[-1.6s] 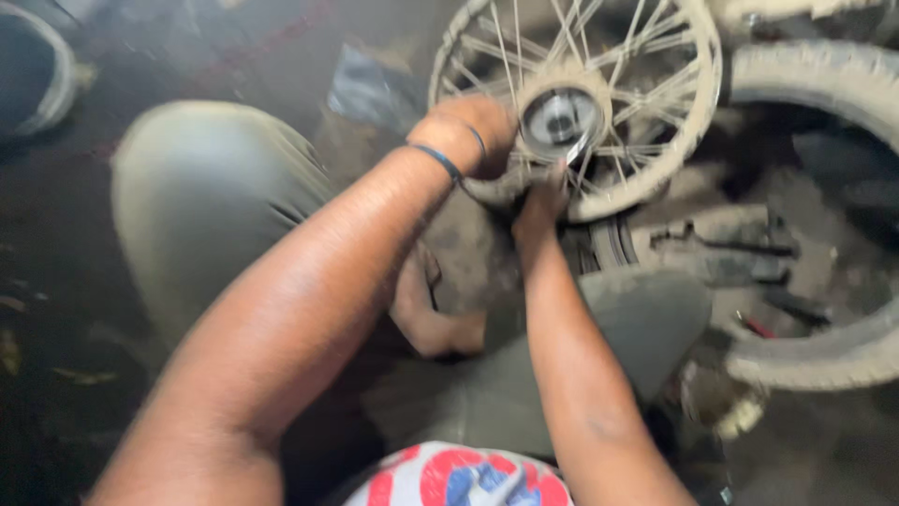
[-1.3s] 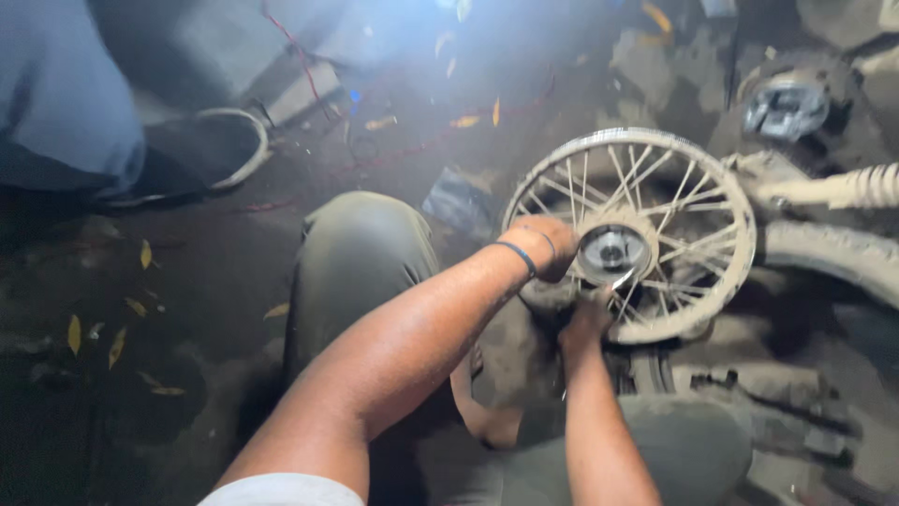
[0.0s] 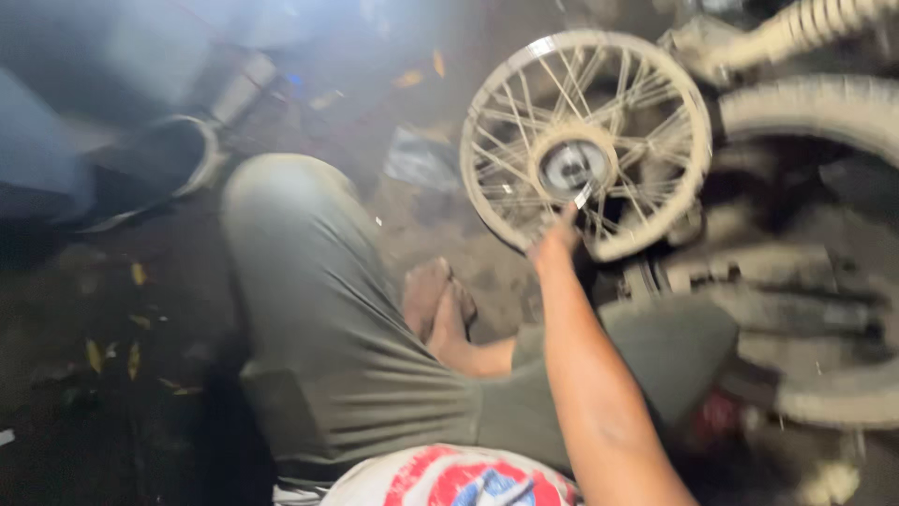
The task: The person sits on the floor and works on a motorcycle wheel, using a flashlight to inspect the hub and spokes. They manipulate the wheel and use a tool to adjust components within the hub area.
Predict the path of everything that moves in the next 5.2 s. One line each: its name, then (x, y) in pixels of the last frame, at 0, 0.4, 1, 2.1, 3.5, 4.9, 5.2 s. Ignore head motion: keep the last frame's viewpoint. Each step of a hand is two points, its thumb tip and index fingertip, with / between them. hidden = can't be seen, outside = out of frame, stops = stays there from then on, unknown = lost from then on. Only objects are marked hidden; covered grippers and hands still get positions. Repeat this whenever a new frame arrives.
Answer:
red-handled screwdriver: (579, 201) (576, 199) (588, 181) (584, 152) (562, 152) (548, 160) (546, 162)
corded light bulb in holder: hidden (499, 78) (473, 157) (487, 160) stops
right hand: (575, 204)/(555, 212) (573, 205)/(553, 216) (586, 186)/(562, 200) (578, 156)/(576, 178) (564, 150)/(548, 159) (548, 166)/(548, 176) (544, 169)/(546, 181)

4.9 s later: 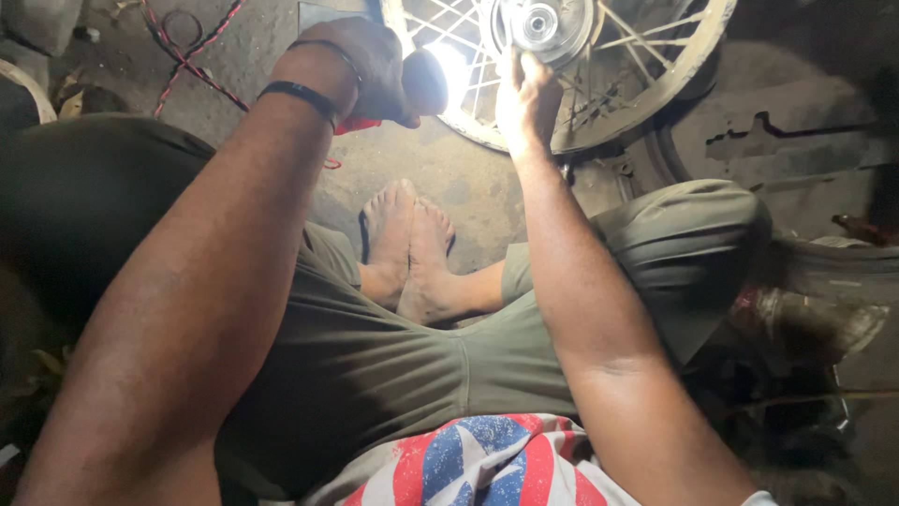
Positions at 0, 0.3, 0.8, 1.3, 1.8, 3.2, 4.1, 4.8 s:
red-handled screwdriver: (510, 45) (508, 49) (507, 58) (513, 58) (520, 78) (531, 76) (527, 73) (564, 84)
right hand: (512, 55)/(513, 66) (507, 61)/(512, 76) (505, 66)/(515, 84) (511, 60)/(522, 69) (526, 85)/(540, 91) (530, 81)/(539, 108) (533, 81)/(542, 96) (570, 104)/(580, 87)

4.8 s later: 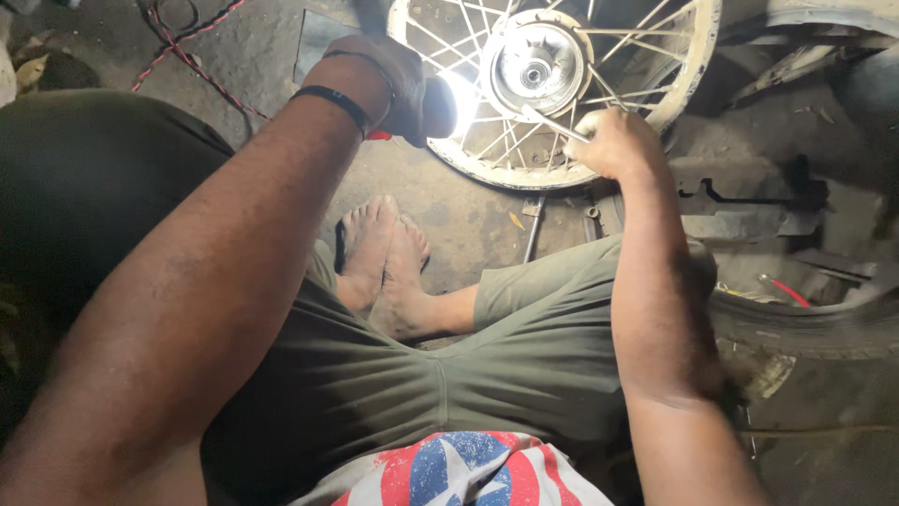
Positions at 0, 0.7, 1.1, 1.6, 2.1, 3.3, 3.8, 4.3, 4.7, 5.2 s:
red-handled screwdriver: (565, 131) (583, 112) (591, 116) (573, 109) (562, 113) (556, 118) (557, 116) (595, 118) (568, 91) (606, 88)
right hand: (569, 149)/(578, 136) (594, 113)/(597, 106) (594, 113)/(596, 104) (584, 115)/(587, 107) (584, 115)/(584, 108) (568, 120)/(576, 119) (568, 120)/(574, 121) (616, 116)/(618, 107) (597, 77)/(619, 58) (623, 69)/(652, 36)

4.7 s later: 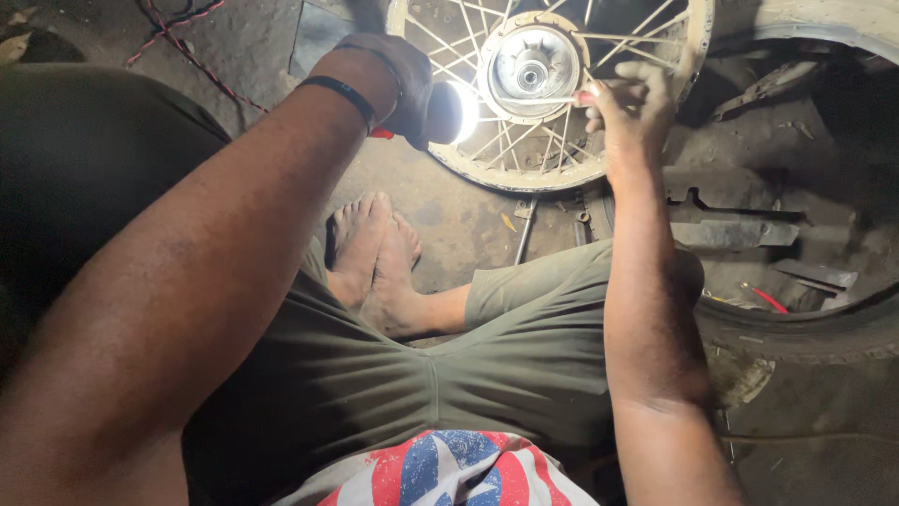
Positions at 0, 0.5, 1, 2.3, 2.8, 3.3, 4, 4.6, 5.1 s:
red-handled screwdriver: (569, 100) (607, 99) (586, 104) (582, 106) (576, 107) (598, 112) (566, 90) (630, 169) (776, 184)
dusty motorcycle tire: (764, 183) (764, 183) (764, 183) (764, 183) (764, 183) (764, 183) (764, 183) (759, 204) (788, 227)
left hand: (416, 144)/(391, 114) (420, 142)/(391, 118) (416, 144)/(397, 97) (421, 150)/(404, 114) (419, 147)/(398, 111) (422, 148)/(397, 117) (423, 152)/(399, 119) (425, 129)/(412, 115) (422, 141)/(409, 118)
right hand: (598, 87)/(621, 70) (624, 82)/(654, 51) (619, 88)/(642, 69) (631, 83)/(635, 74) (614, 86)/(619, 80) (621, 97)/(631, 87) (591, 76)/(623, 58) (671, 98)/(686, 79) outside/(897, 157)

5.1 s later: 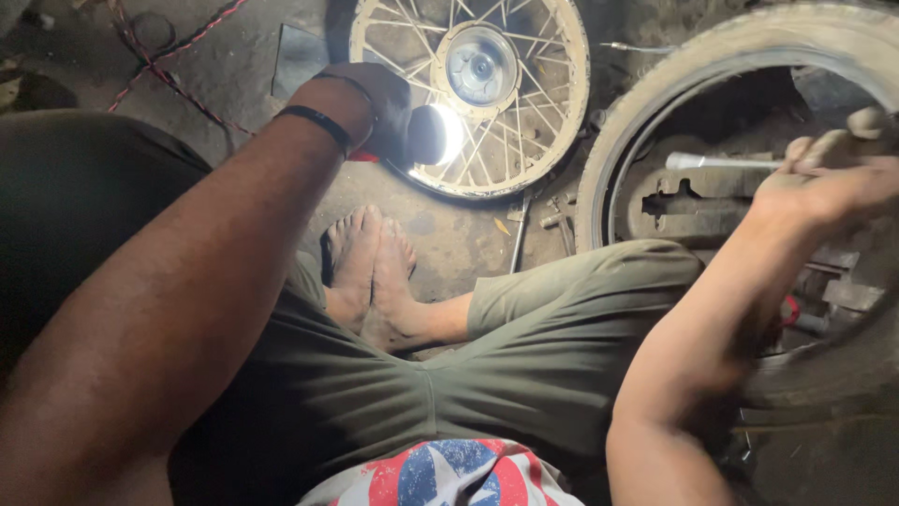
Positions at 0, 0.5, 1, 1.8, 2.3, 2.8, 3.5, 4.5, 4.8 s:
spoked motorcycle wheel: (472, 73) (477, 71) (500, 60) (523, 27) (583, 20) (566, 40) stops
red-handled screwdriver: (751, 163) (567, 149) (531, 111) (523, 95) (591, 102) (557, 136) (564, 104) (532, 117) (530, 117)
corded light bulb in holder: (427, 135) (421, 141) (414, 128) (409, 131) (408, 137) (390, 136) (416, 123) stops
dusty motorcycle tire: (766, 204) (689, 235) stops
left hand: (394, 154)/(381, 133) (397, 177)/(382, 139) (381, 161)/(367, 134) (381, 164)/(359, 135) (380, 174)/(359, 141) (367, 165)/(348, 141) (396, 159)/(371, 128) (396, 162)/(376, 133) (399, 160)/(378, 129)
right hand: outside/(866, 124) (567, 64)/(563, 68) (565, 39)/(560, 56) outside outside (594, 86)/(577, 112) (580, 110)/(577, 100) (532, 134)/(540, 152) (530, 140)/(534, 160)

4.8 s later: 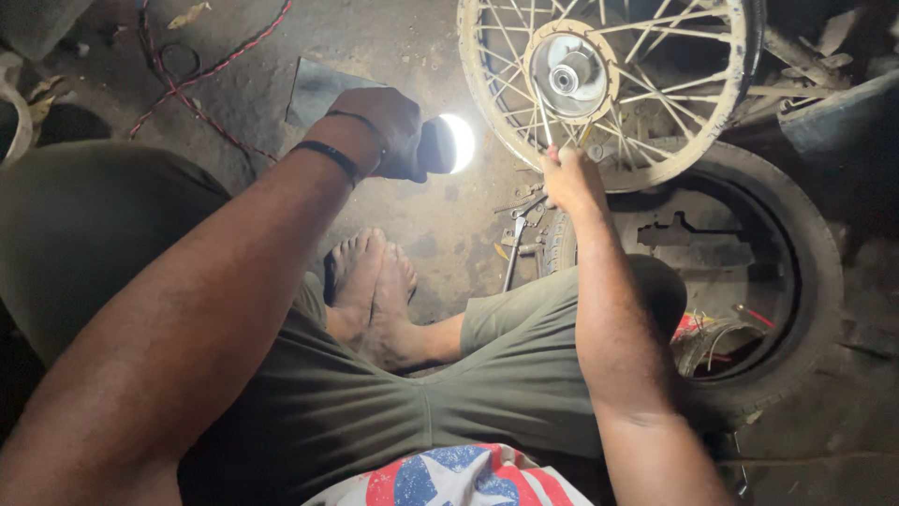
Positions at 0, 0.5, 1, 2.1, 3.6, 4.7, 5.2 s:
red-handled screwdriver: (546, 132) (536, 124) (521, 109) (511, 132) (527, 131) (537, 122) (543, 114)
corded light bulb in holder: (440, 145) (455, 106) (453, 119) (465, 115) (474, 122) stops
left hand: (417, 181)/(396, 148) (431, 146)/(412, 119) (431, 144)/(439, 134) (439, 145)/(445, 131) (457, 152)/(449, 138) (448, 154)/(439, 140) (450, 157)/(438, 140)
right hand: (546, 156)/(549, 175) (529, 146)/(530, 160) (524, 132)/(518, 143) (508, 149)/(515, 157) (524, 161)/(531, 162) (522, 149)/(536, 136) (532, 140)/(542, 139)

